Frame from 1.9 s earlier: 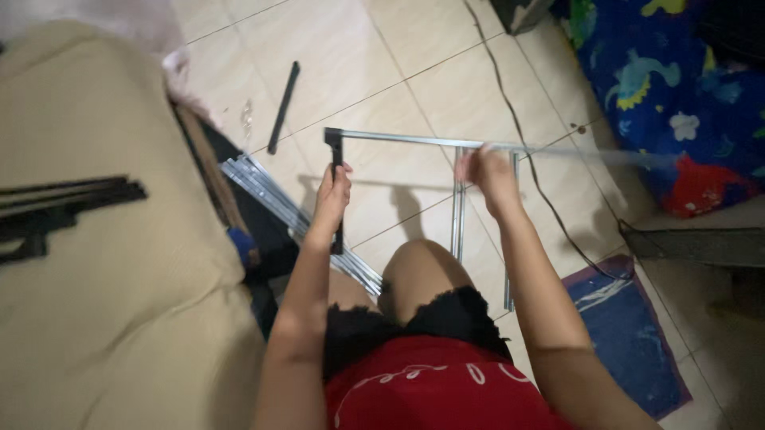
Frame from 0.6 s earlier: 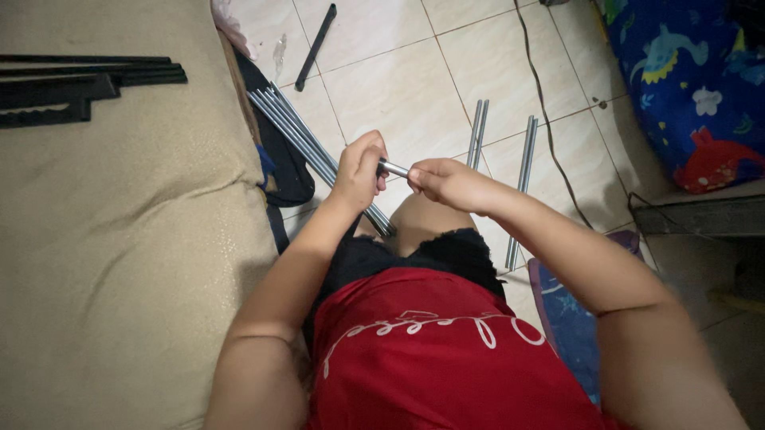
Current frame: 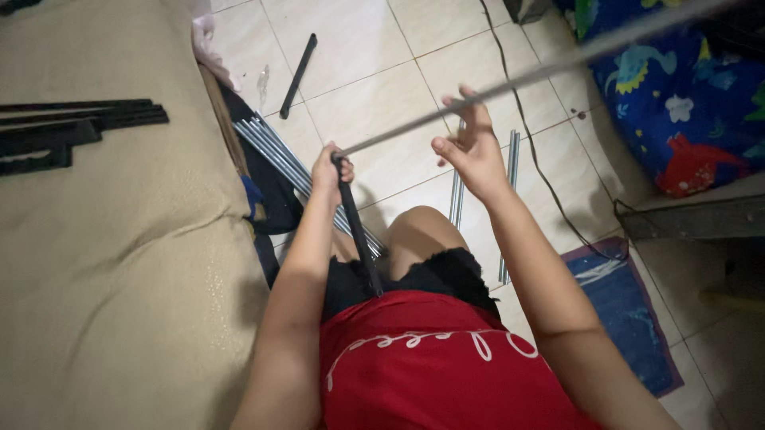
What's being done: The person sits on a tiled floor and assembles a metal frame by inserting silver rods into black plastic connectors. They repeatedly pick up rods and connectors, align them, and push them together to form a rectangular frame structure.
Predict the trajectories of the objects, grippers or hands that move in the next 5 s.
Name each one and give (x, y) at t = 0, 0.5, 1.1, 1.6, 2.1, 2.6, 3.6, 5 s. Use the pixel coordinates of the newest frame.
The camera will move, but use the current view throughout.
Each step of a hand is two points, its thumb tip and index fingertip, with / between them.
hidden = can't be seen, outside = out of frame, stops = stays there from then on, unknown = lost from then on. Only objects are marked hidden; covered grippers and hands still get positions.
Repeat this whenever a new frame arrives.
black plastic connector bar: (356, 227) (415, 129) (407, 152) (396, 158) (402, 164) stops
silver metal rod: (526, 79) (461, 80) (441, 54) (457, 51) (447, 44) stops
black plastic connector bar: (298, 75) (298, 75) (298, 75) (298, 75) (298, 75) (298, 75) (355, 137) (343, 210)
silver metal rod: hidden hidden hidden (299, 163) (354, 108) (352, 80) (376, 110) (522, 108)
left hand: (331, 140)/(338, 153) (336, 156)/(327, 156) (322, 192)/(307, 192) (322, 185)/(319, 186) (357, 165)/(352, 153) (329, 130)/(319, 109) (340, 179)/(344, 170) (319, 139)/(328, 144)
right hand: (438, 139)/(461, 93) (428, 77)/(424, 77) (427, 76)/(425, 78) (419, 92)/(419, 88) (378, 136)/(379, 116) (350, 81)/(347, 82) (354, 102)/(372, 97) (502, 92)/(473, 116)

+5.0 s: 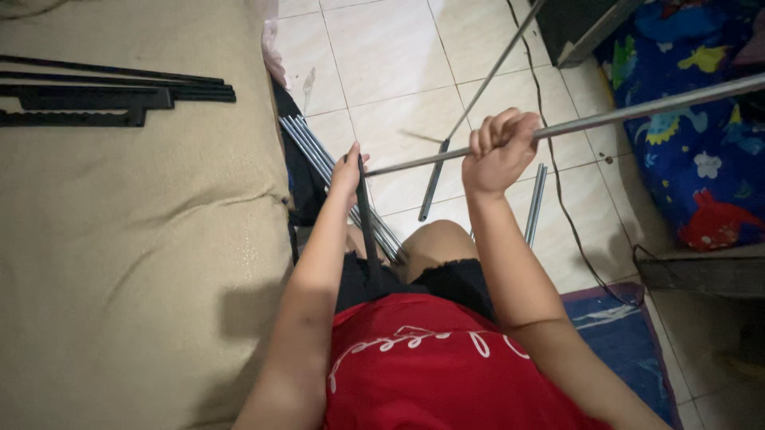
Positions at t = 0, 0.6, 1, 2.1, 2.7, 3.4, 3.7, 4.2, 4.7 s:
black plastic connector bar: (365, 215) (367, 211) (378, 216) (384, 193) (366, 218) (382, 184) (383, 181) (377, 173) (346, 170)
silver metal rod: (556, 130) (559, 141) (563, 139) (566, 162) (567, 182) (520, 231) (524, 240) (546, 157) (213, 40)
left hand: (355, 143)/(361, 150) (349, 137)/(358, 149) (359, 129)/(374, 147) (359, 149)/(372, 157) (353, 142)/(362, 157) (376, 156)/(378, 179) (378, 159)/(378, 179) (378, 192)/(367, 173) (354, 158)/(351, 155)
right hand: (539, 114)/(508, 133) (470, 118)/(453, 146) (509, 110)/(483, 142) (545, 129)/(513, 164) (520, 141)/(491, 169) (407, 199)/(428, 200) (405, 192)/(424, 212) (402, 133)/(409, 139) (411, 174)/(423, 172)

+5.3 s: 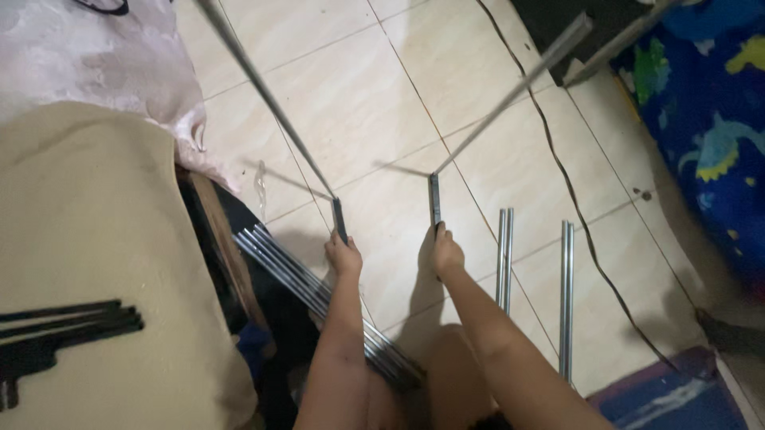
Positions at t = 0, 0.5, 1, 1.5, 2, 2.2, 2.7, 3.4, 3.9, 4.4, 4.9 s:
black plastic connector bar: (436, 217) (430, 178) (415, 183) (366, 195) (353, 202) (356, 207) (365, 244) (368, 272) (365, 264) (369, 254) (373, 242)
silver metal rod: (502, 106) (487, 67) (448, 68) (291, 76) (324, 76) (345, 78) (340, 105) (327, 178) (316, 191) (318, 196) (327, 186)
black plastic connector bar: (342, 231) (335, 212) (333, 208) (349, 211) (356, 209) (358, 211) (360, 218) (360, 232) stops
silver metal rod: (273, 105) (230, 116) (264, 91) (275, 95) (301, 94) (280, 101) (289, 115) (316, 164) (320, 163) (322, 171) (324, 164)
left hand: (350, 237)/(335, 226) (344, 215)/(322, 203) (341, 211)/(320, 199) (353, 211)/(329, 198) (359, 208)/(334, 196) (360, 210)/(336, 196) (309, 114)/(292, 96) (320, 155)/(317, 141) (330, 157)/(323, 144) stops
right hand: (441, 246)/(446, 222) (439, 213)/(444, 192) (426, 215)/(428, 194) (382, 226)/(382, 202) (366, 222)/(369, 204) (367, 221)/(370, 205) (322, 90)/(329, 37) (316, 150)/(310, 130) (297, 130)/(289, 131) (291, 130)/(291, 138) (308, 152)/(292, 127)

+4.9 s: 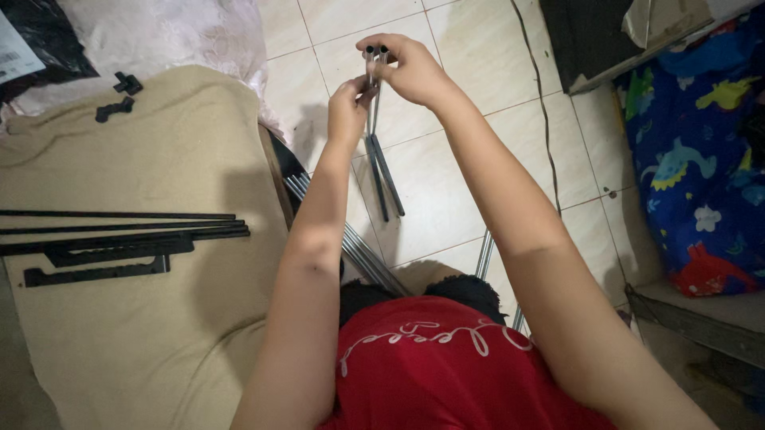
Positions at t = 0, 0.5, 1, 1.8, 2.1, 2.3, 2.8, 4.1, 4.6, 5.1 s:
silver metal rod: hidden hidden hidden hidden hidden (347, 227) (358, 203) (475, 274) (422, 191) (413, 194)
silver metal rod: hidden hidden hidden hidden hidden (337, 232) (341, 214) (476, 314) (417, 228) (410, 208)
thin silver metal rod: hidden hidden hidden hidden hidden (342, 232) (372, 207) stops
left hand: (373, 90)/(370, 79) (378, 95)/(373, 80) (381, 105)/(363, 73) (335, 249)/(328, 245) (341, 255)/(334, 251) (340, 247)/(330, 245) (349, 199)/(359, 200) (473, 286)/(478, 278) (426, 219)/(430, 211) (420, 211)/(423, 210)
right hand: (369, 66)/(361, 49) (373, 74)/(365, 52) (373, 88)/(379, 41) (360, 267)/(366, 249) (365, 257)/(364, 252) (367, 261)/(371, 252) (372, 266)/(372, 258) (487, 303)/(497, 281) (410, 235)/(410, 227) (404, 218)/(404, 207)

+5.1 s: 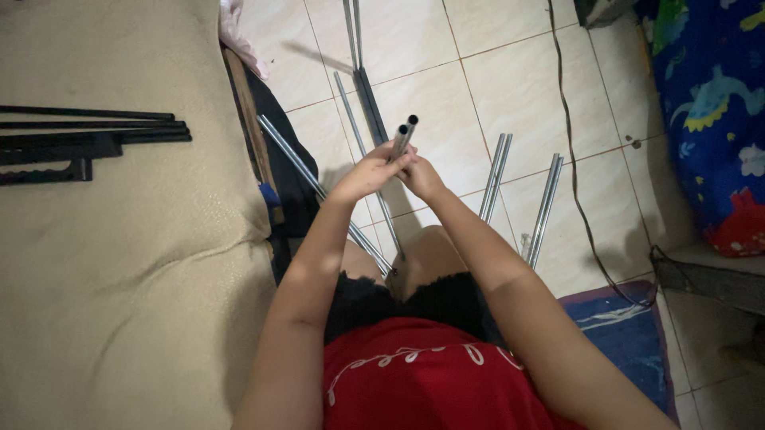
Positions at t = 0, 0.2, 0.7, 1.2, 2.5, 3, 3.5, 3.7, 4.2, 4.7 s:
silver metal rod: (359, 32) (359, 32) (359, 32) (359, 32) (359, 32) (355, 15) outside outside outside outside
silver metal rod: (405, 141) (406, 143) (400, 146) (472, 114) (448, 149) (446, 171) (416, 142) (422, 141) (413, 139) (413, 130)
silver metal rod: (397, 147) (397, 148) (390, 148) (352, 139) (360, 131) stops
left hand: (411, 157)/(415, 158) (410, 162)/(414, 163) (400, 165)/(398, 160) (363, 146)/(364, 150) (385, 156)/(371, 159) (386, 155)/(372, 159) (386, 153)/(370, 152) (385, 153)/(370, 151) (382, 151)/(368, 151) (369, 144)/(366, 148)
right hand: (395, 171)/(395, 158) (395, 170)/(395, 158) (396, 173)/(391, 166) (406, 148)/(406, 139) (398, 151)/(397, 147) (399, 158)/(399, 151) (391, 150)/(393, 147) (392, 151)/(393, 147) (391, 151)/(392, 148) (390, 145)/(389, 142)

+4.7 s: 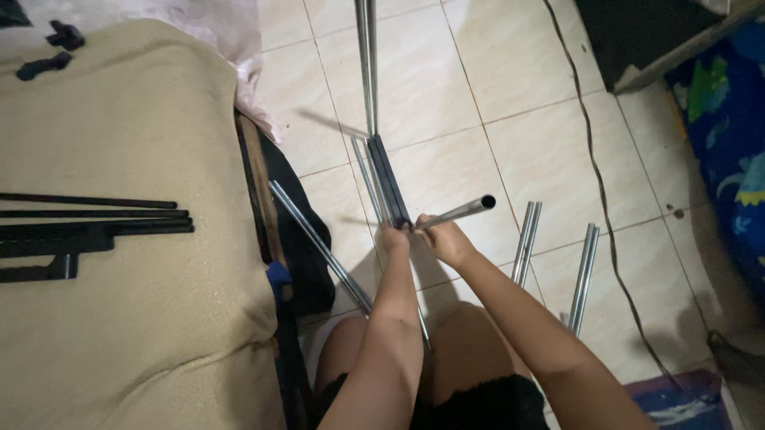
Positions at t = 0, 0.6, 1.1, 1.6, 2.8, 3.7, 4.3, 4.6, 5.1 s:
black plastic connector bar: (393, 182) (401, 178) (405, 203) (381, 213) (401, 268) (460, 220) (475, 203) stops
silver metal rod: (373, 64) (389, 66) (394, 127) (475, 109) (410, 158) (467, 120) (494, 119) (492, 127) (486, 144)
silver metal rod: (447, 216) (431, 202) (462, 171) (595, 247) (692, 310) (537, 175) (501, 185) (501, 182) (515, 191)
silver metal rod: (385, 215) (382, 231) (368, 232) (379, 271) (395, 396) (341, 301) (383, 277) (391, 273) (380, 257)
left hand: (394, 217)/(391, 220) (393, 216)/(383, 219) (379, 227)/(386, 230) (391, 236)/(398, 237) (406, 289)/(422, 272) (364, 250)/(374, 244) (392, 249)/(400, 248) (401, 248)/(408, 247) (402, 224)/(410, 226)
right hand: (422, 231)/(421, 228) (419, 224)/(415, 216) (426, 229)/(426, 226) (529, 266)/(514, 283) (459, 371)/(465, 359) (475, 228)/(483, 234) (468, 226)/(471, 223) (462, 226)/(473, 217) (457, 255)/(489, 229)

